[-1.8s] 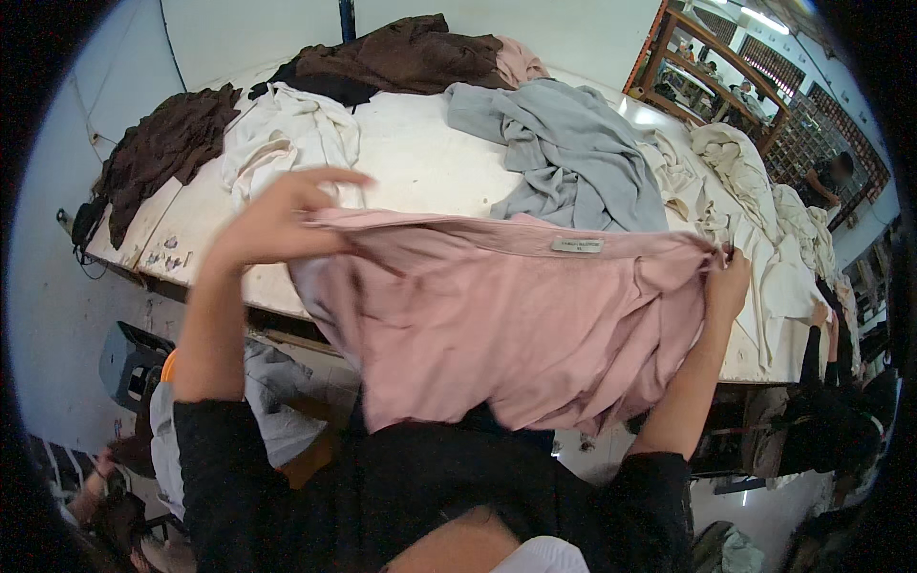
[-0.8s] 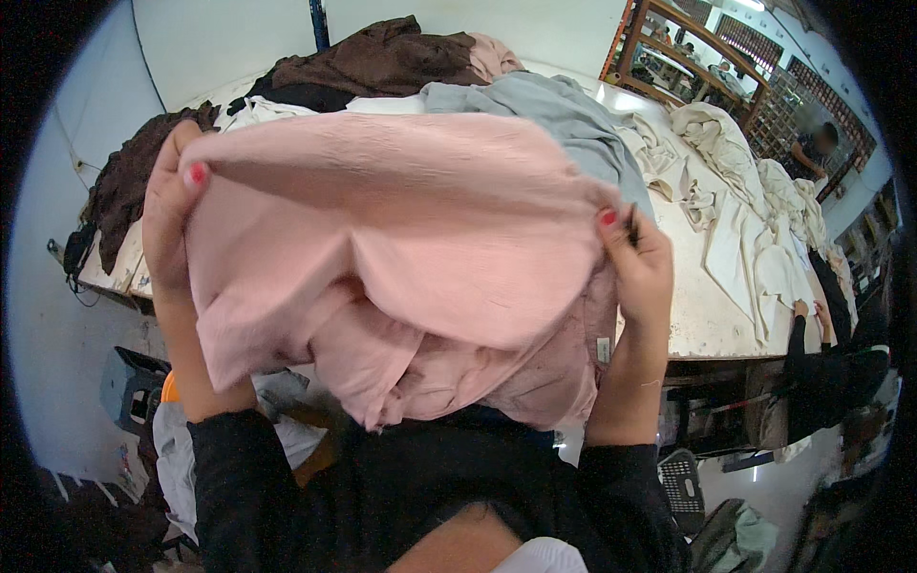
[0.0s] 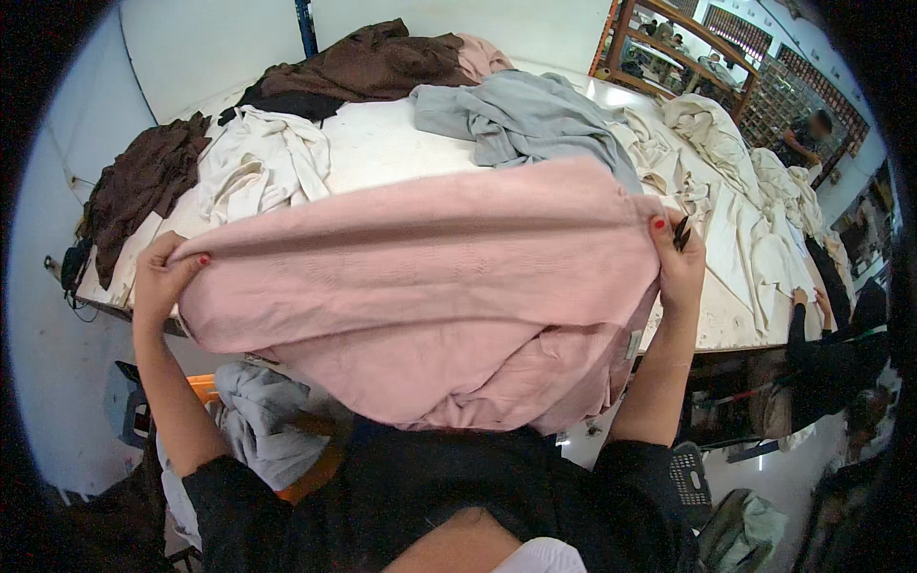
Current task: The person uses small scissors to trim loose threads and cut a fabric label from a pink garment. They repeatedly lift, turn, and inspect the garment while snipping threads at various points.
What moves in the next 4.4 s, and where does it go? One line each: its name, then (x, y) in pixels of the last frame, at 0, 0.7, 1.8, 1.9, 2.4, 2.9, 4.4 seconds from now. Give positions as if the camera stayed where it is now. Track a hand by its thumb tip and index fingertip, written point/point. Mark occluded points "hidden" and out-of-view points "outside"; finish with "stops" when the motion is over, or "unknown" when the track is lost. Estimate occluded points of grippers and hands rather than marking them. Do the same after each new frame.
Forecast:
pink shirt: (437, 286) (476, 340) (514, 327) (460, 298) (498, 207) (484, 292) (509, 299)
small black thread snips: (681, 236) (629, 294) (724, 249) (721, 239) (699, 289) (682, 321) (597, 256)
left hand: (194, 262)/(185, 259) (490, 261)/(490, 226) (326, 351)/(326, 345) (186, 286)/(184, 272) (167, 109)/(161, 89) (276, 309)/(290, 288) (396, 290)/(391, 298)
right hand: (654, 215)/(647, 211) (599, 285)/(594, 274) (704, 232)/(707, 220) (702, 223)/(706, 208) (776, 116)/(789, 110) (666, 331)/(661, 322) (577, 239)/(573, 240)

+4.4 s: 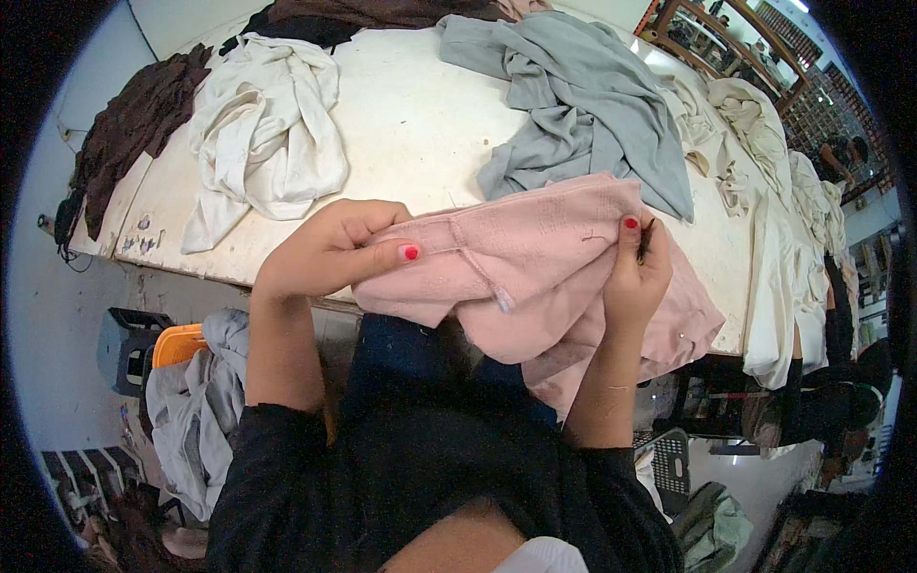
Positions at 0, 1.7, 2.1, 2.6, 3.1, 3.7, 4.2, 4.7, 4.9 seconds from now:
pink shirt: (542, 279) (594, 250) (604, 251) (609, 275) (531, 298) (599, 254) stops
small black thread snips: (645, 242) (528, 269) (535, 290) (538, 269) (573, 284) (516, 268) (511, 264) stops
left hand: (406, 257)/(399, 263) (473, 271)/(486, 244) (485, 270)/(490, 230) (476, 263)/(470, 235) (469, 258)/(477, 242) (480, 258)/(485, 247) (480, 255)/(486, 239) (478, 255)/(486, 231) (476, 256)/(484, 229)
right hand: (626, 218)/(619, 217) (538, 287)/(531, 246) (523, 290)/(526, 251) (512, 271)/(518, 254) (568, 317)/(544, 260) (534, 291)/(524, 242) (530, 291)/(523, 240) (524, 286)/(519, 239) (518, 290)/(521, 240)

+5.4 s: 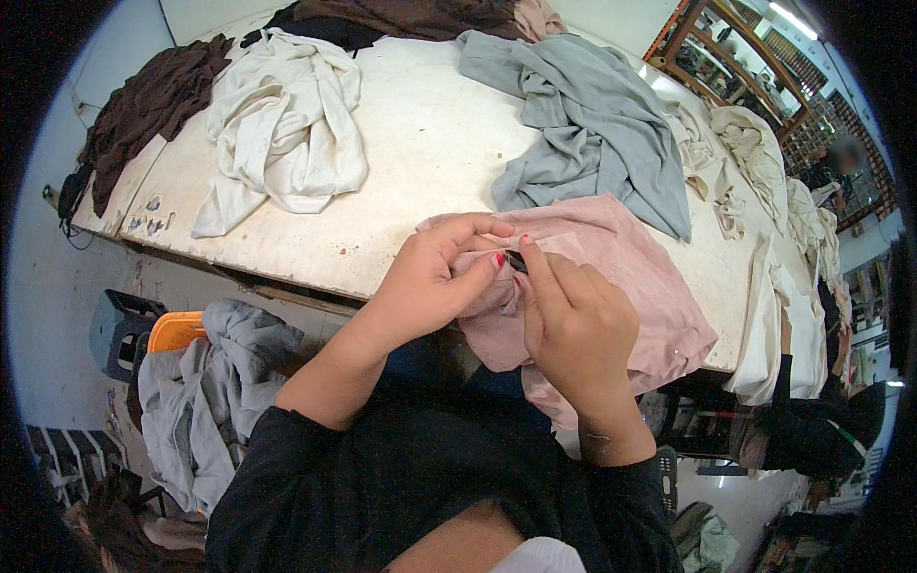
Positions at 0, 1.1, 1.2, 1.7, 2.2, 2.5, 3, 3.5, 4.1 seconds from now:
pink shirt: (602, 258) (592, 256) (590, 254) (590, 255) (589, 255) (555, 320) (586, 276) (545, 298) (608, 294)
small black thread snips: (517, 262) (529, 283) (529, 284) (527, 279) (519, 278) (530, 257) (519, 330) (609, 262) (522, 297)
left hand: (493, 260)/(505, 235) (488, 259)/(496, 220) (486, 257)/(494, 219) (486, 255)/(493, 218) (487, 257)/(495, 225) (477, 276)/(492, 275) (464, 279)/(476, 262) (464, 289)/(469, 286) (476, 299)/(480, 299)
right hand: (527, 286)/(531, 242) (538, 297)/(532, 260) (538, 298)/(531, 263) (536, 294)/(532, 259) (535, 291)/(531, 259) (521, 277)/(514, 242) (497, 323)/(493, 287) (576, 249)/(572, 237) (509, 297)/(505, 271)

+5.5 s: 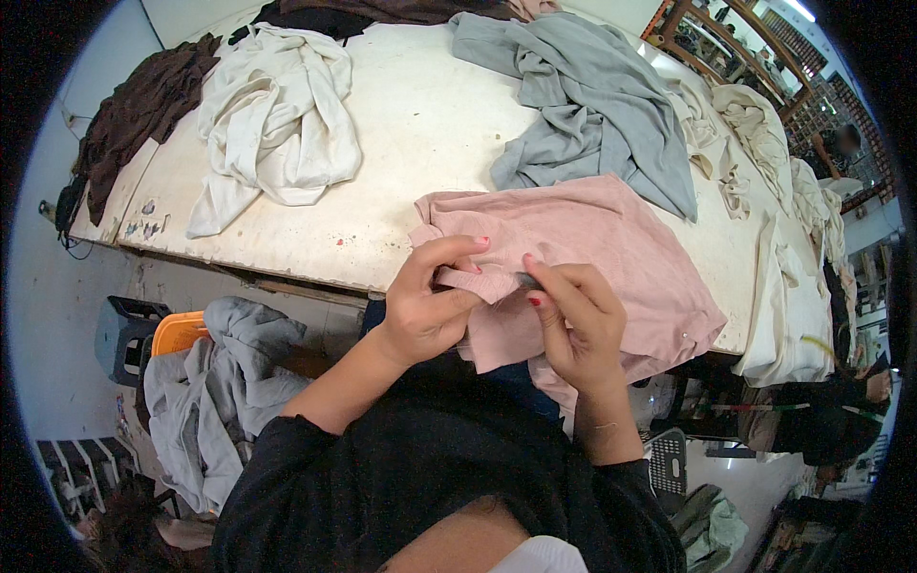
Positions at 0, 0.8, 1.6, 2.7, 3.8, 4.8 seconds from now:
pink shirt: (595, 258) (559, 277) (575, 284) (543, 243) (494, 343) (493, 361)
small black thread snips: (527, 282) (602, 274) (639, 269) (778, 238) (540, 272) (501, 316)
left hand: (468, 292)/(481, 287) (250, 166)/(261, 190) (499, 226)/(507, 219) (392, 109)/(413, 90) (454, 311)/(489, 292) (469, 320)/(510, 288)
right hand: (528, 299)/(536, 256) (573, 266)/(576, 258) (620, 262)/(610, 258) (747, 210)/(738, 200) (515, 282)/(508, 273) (516, 317)/(485, 315)

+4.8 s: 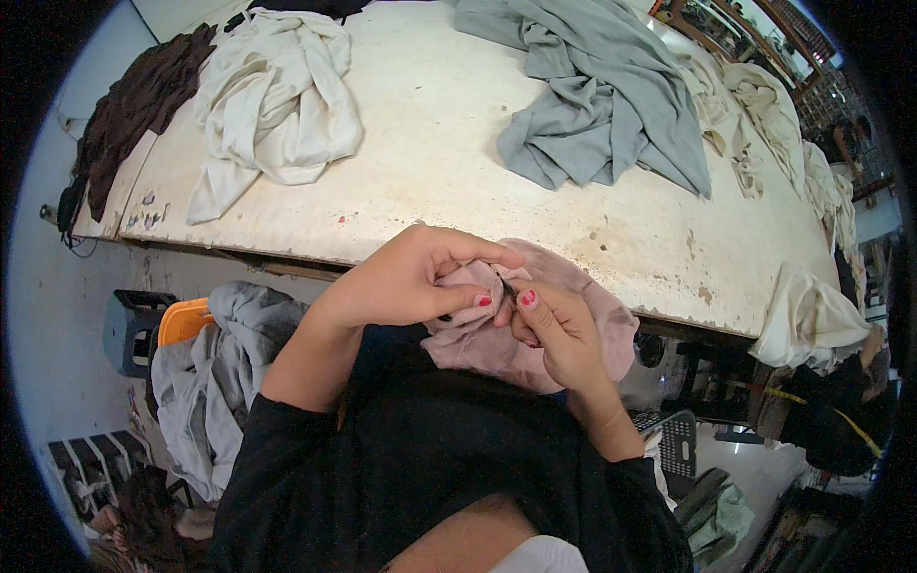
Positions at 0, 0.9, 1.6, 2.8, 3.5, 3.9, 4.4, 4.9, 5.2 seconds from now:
pink shirt: (502, 340) (514, 321) (536, 318) (513, 326) (510, 326) (517, 330) (506, 329) (510, 319) (515, 320)
small black thread snips: (510, 292) (599, 248) (618, 230) (563, 255) (519, 275) (558, 267) (503, 343) (507, 332) (615, 290)
left hand: (477, 297)/(519, 263) (454, 247)/(475, 213) (529, 284)/(502, 300) (516, 252)/(521, 264) (524, 248)/(517, 262) (517, 265)/(514, 277) (511, 264)/(520, 276) (476, 228)/(516, 252) (423, 171)/(458, 220)
right hand: (526, 293)/(494, 292) (575, 240)/(564, 235) (599, 220)/(585, 217) (546, 255)/(552, 233) (524, 293)/(533, 276) (540, 279)/(538, 247) (518, 318)/(517, 299) (520, 322)/(514, 296) (570, 270)/(588, 238)

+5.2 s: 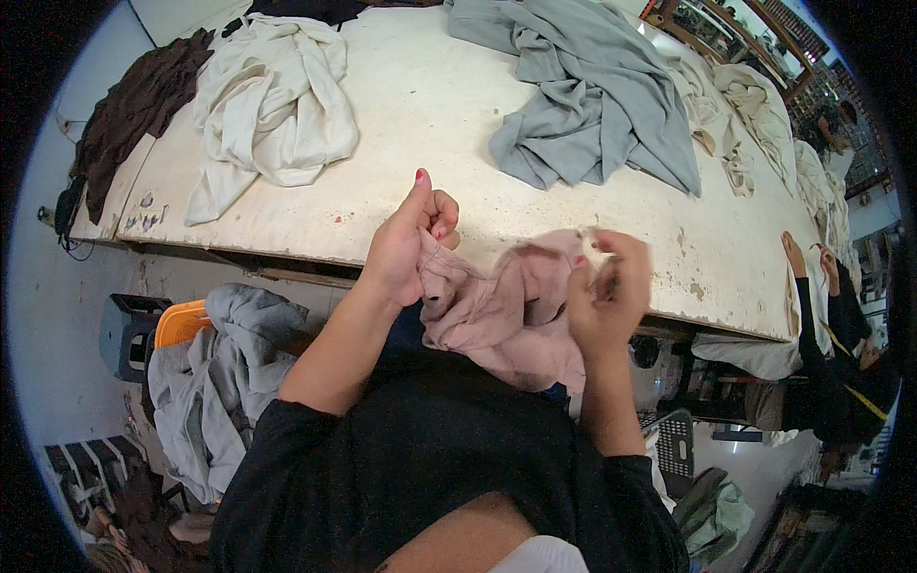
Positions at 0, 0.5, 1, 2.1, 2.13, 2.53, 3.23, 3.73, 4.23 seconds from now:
small black thread snips: (606, 284) (540, 254) (597, 261) (510, 285) (510, 285) (509, 279) (504, 316) (595, 368) (573, 248)
left hand: (417, 172)/(452, 218) (474, 232)/(481, 224) (474, 248)/(477, 234) (487, 280)/(491, 265) (487, 280)/(490, 266) (486, 272)/(488, 259) (477, 254)/(490, 241) (471, 269)/(482, 220) (473, 273)/(486, 238)
right hand: (562, 266)/(578, 234) (499, 256)/(501, 242) (567, 259)/(549, 261) (518, 299)/(501, 270) (517, 298)/(501, 270) (515, 287)/(498, 263) (509, 292)/(509, 280) (572, 400)/(567, 394) (538, 243)/(541, 221)

